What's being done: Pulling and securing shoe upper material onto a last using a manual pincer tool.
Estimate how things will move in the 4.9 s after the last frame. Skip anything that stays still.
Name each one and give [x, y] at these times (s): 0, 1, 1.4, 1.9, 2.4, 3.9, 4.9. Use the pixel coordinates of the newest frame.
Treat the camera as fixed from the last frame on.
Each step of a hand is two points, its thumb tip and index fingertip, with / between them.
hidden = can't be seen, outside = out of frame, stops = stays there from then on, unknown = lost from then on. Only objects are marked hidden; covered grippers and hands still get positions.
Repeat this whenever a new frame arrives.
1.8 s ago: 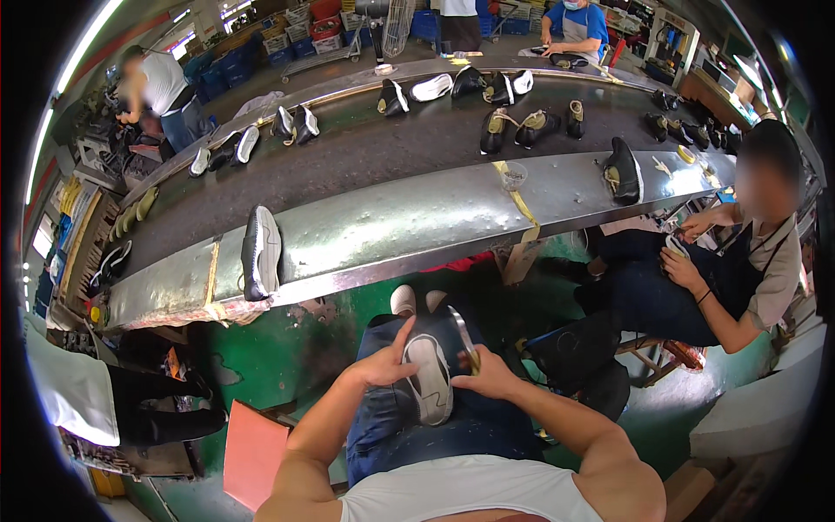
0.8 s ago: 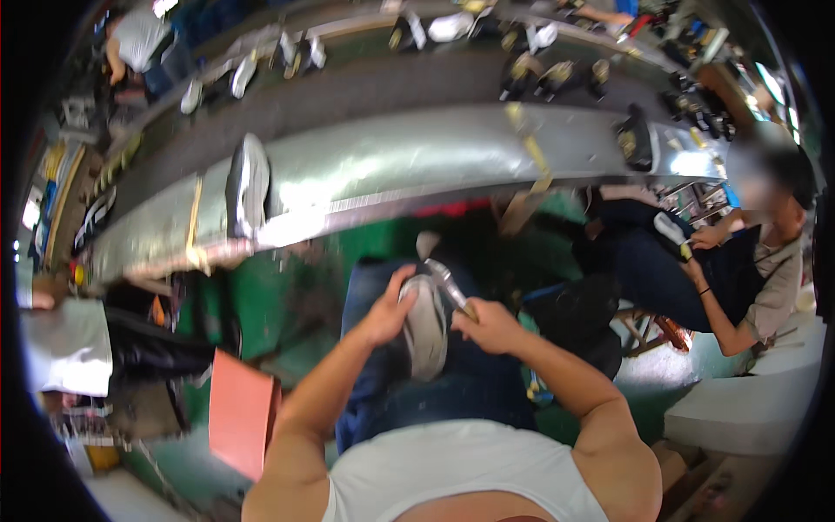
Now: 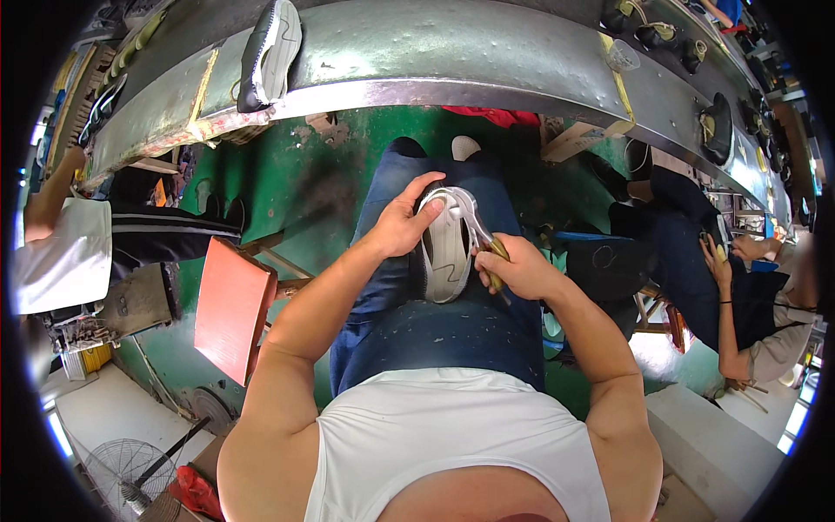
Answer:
metal lasting pincers: [483, 238] [497, 194] [491, 205] [476, 222] [492, 211] [490, 205] [556, 223]
black shoe on last with white insole: [442, 245] [453, 236] [451, 243] [448, 242] [455, 233] [445, 256] [456, 217]
left hand: [442, 202]/[444, 177] [455, 197]/[462, 170] [446, 222]/[444, 193] [423, 216]/[428, 222] [451, 234]/[437, 210] [409, 257]/[418, 228] [453, 240]/[435, 204]
right hand: [478, 258]/[474, 259] [496, 222]/[495, 226] [469, 235]/[485, 224] [471, 263]/[476, 233] [472, 245]/[485, 228] [518, 204]/[501, 181] [556, 248]/[552, 244]

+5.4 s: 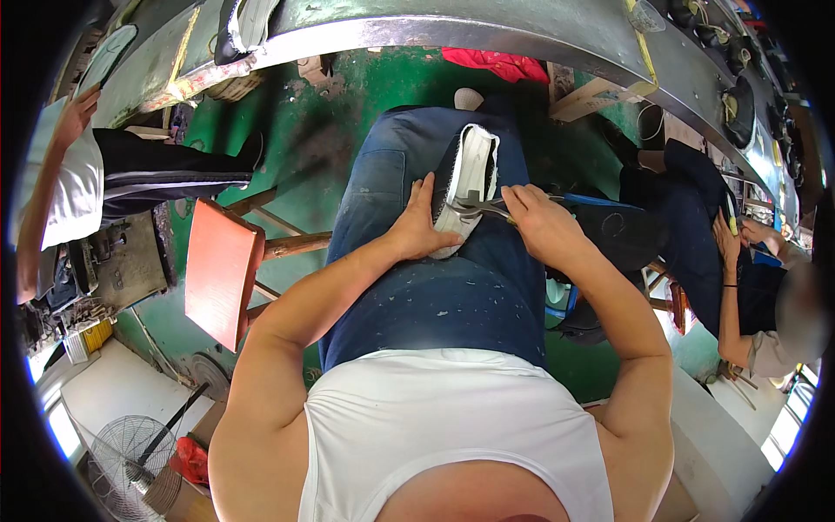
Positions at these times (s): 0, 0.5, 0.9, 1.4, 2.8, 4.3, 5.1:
metal lasting pincers: [493, 207] [490, 211] [484, 220] [504, 189] [531, 203] [490, 177] [474, 200]
left hand: [456, 240]/[426, 172] [453, 239]/[430, 173] [433, 174]/[434, 172] [454, 195]/[458, 161] [479, 161]/[468, 134] [439, 155]/[461, 167] [452, 154]/[457, 150]
right hand: [520, 220]/[509, 191] [507, 235]/[511, 221] [499, 243]/[503, 228] [518, 211]/[522, 204] [522, 230]/[518, 227] [503, 200]/[521, 199] [466, 219]/[468, 230]

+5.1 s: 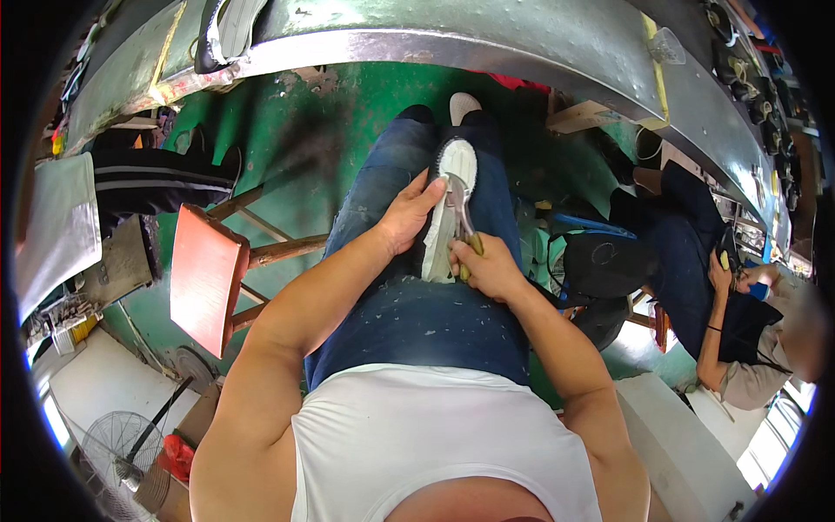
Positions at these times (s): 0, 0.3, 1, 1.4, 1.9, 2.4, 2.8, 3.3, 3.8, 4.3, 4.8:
metal lasting pincers: [462, 224] [483, 234] [488, 198] [468, 246] [468, 253] [473, 270] [479, 268] [469, 248] [500, 235] [496, 226] [498, 224]
black shoe on last with white insole: [449, 209] [455, 214] [443, 216] [442, 217] [440, 219] [452, 216] [453, 219] [454, 211] [420, 94] outside outside
black shoe on last with white insole: [227, 29] [227, 29] [227, 29] [227, 29] [227, 29] [227, 29] [227, 29] [227, 29] [227, 29] [227, 29] [243, 15]
left hand: [442, 178]/[447, 169] [458, 183]/[460, 174] [456, 187]/[455, 182] unknown
right hand: [454, 244]/[454, 255] [486, 247]/[473, 253] [491, 209]/[496, 232] [482, 265]/[494, 251] [481, 270]/[492, 259] [484, 286]/[498, 278] [490, 282]/[500, 287] [479, 266]/[490, 269] [508, 245]/[490, 258] [506, 233]/[485, 251] [508, 229]/[486, 247]

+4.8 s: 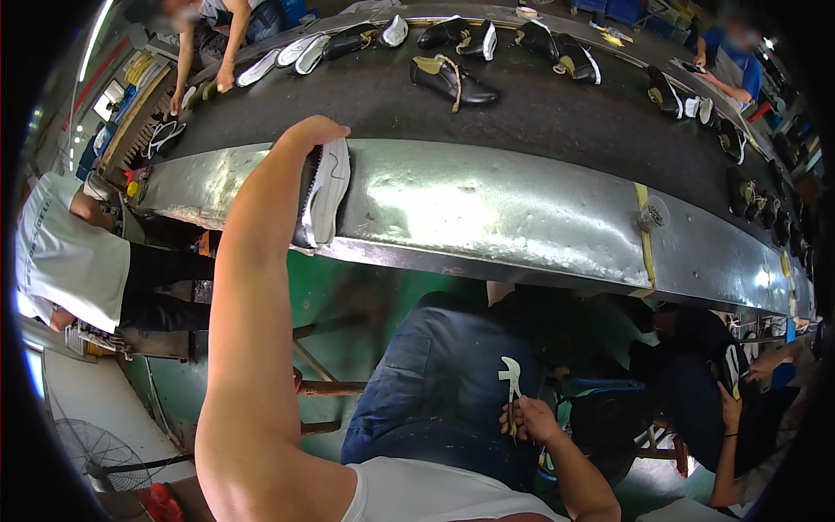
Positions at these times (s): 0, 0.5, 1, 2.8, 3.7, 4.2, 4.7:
metal lasting pincers: [513, 391] [514, 393] [527, 397] [450, 384] [490, 454] stops
black shoe on last with white insole: [324, 187] [398, 263] [453, 401] [426, 378] [478, 377] [471, 395] [472, 394]
left hand: [342, 132]/[331, 132] [364, 204]/[369, 189] [468, 425]/[474, 383] [414, 345]/[418, 321] [459, 401]/[460, 362] [461, 396]/[456, 359] [453, 375]/[458, 351]
right hand: [522, 394]/[503, 409] [525, 395]/[506, 409] [537, 400]/[515, 406] [452, 389]/[445, 392] [499, 376]/[472, 388] [479, 387]/[460, 387] [490, 392]/[465, 397]

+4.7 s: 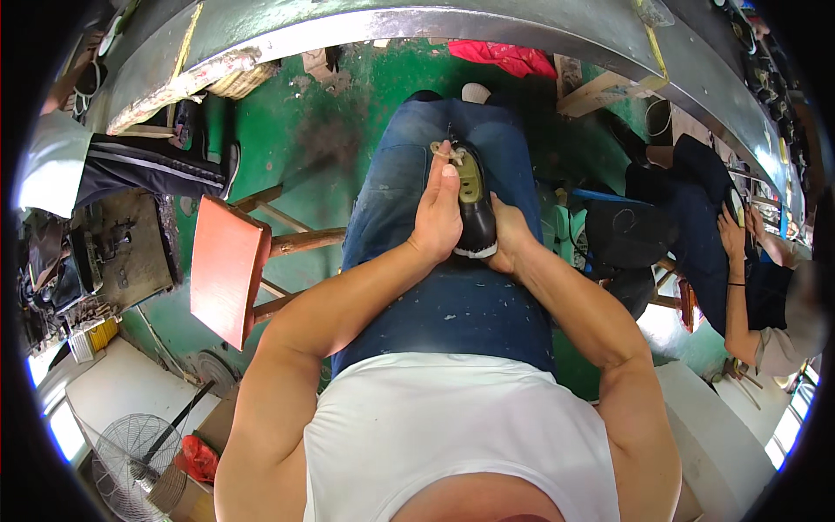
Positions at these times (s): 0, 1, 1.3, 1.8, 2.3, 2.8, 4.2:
metal lasting pincers: [510, 265] [510, 265] [510, 265] [510, 265] [531, 256] [514, 211] [506, 126]
black shoe on last with white insole: [468, 202] [466, 190] [461, 166] [462, 111] [467, 186] [465, 179] [455, 202]
left hand: [444, 164]/[445, 141] [436, 145]/[441, 133] [432, 131]/[447, 118] [471, 138]/[441, 83] [457, 155]/[450, 165] [446, 203]/[468, 168] [409, 203]/[418, 167]
right hand: [490, 193]/[461, 203] [464, 236]/[455, 160] [467, 205]/[463, 136] [494, 231]/[512, 193] [562, 288]/[539, 264] [526, 246]/[522, 223] [514, 146]/[505, 124]

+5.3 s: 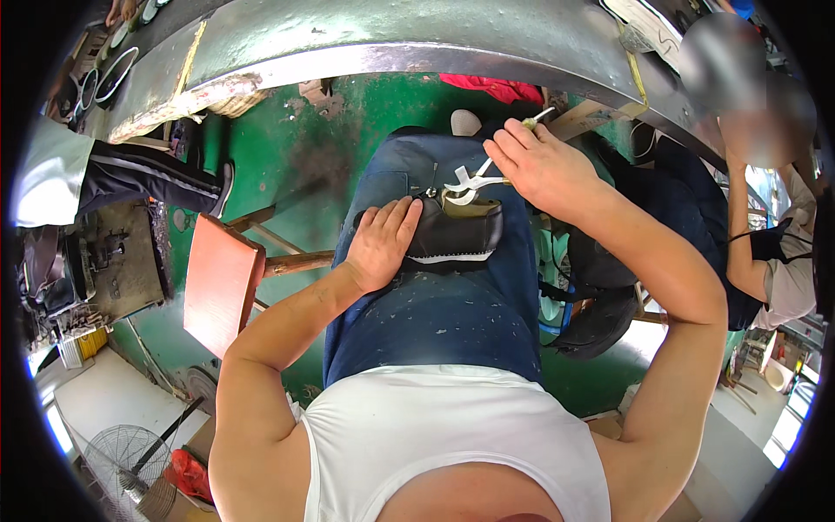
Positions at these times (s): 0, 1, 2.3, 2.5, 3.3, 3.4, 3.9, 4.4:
metal lasting pincers: [489, 172] [526, 224] [499, 198] [486, 195] [508, 161] [491, 176] [480, 212] [530, 226]
black shoe on last with white insole: [444, 231] [459, 205] [464, 199] [459, 202] [462, 201] [460, 205] [459, 201] [456, 162]
left hand: [402, 233]/[416, 201] [451, 231]/[445, 206] [438, 190]/[439, 175] [440, 196]/[436, 176] [457, 212]/[464, 179] [459, 219]/[466, 183] [448, 231]/[427, 194] [462, 148]/[446, 110]
right hand: [518, 171]/[496, 141] [530, 258]/[525, 246] [504, 216]/[507, 203] [500, 219]/[503, 201] [503, 195]/[510, 201] [494, 191]/[507, 198] [489, 227]/[498, 234] [523, 239]/[513, 241]

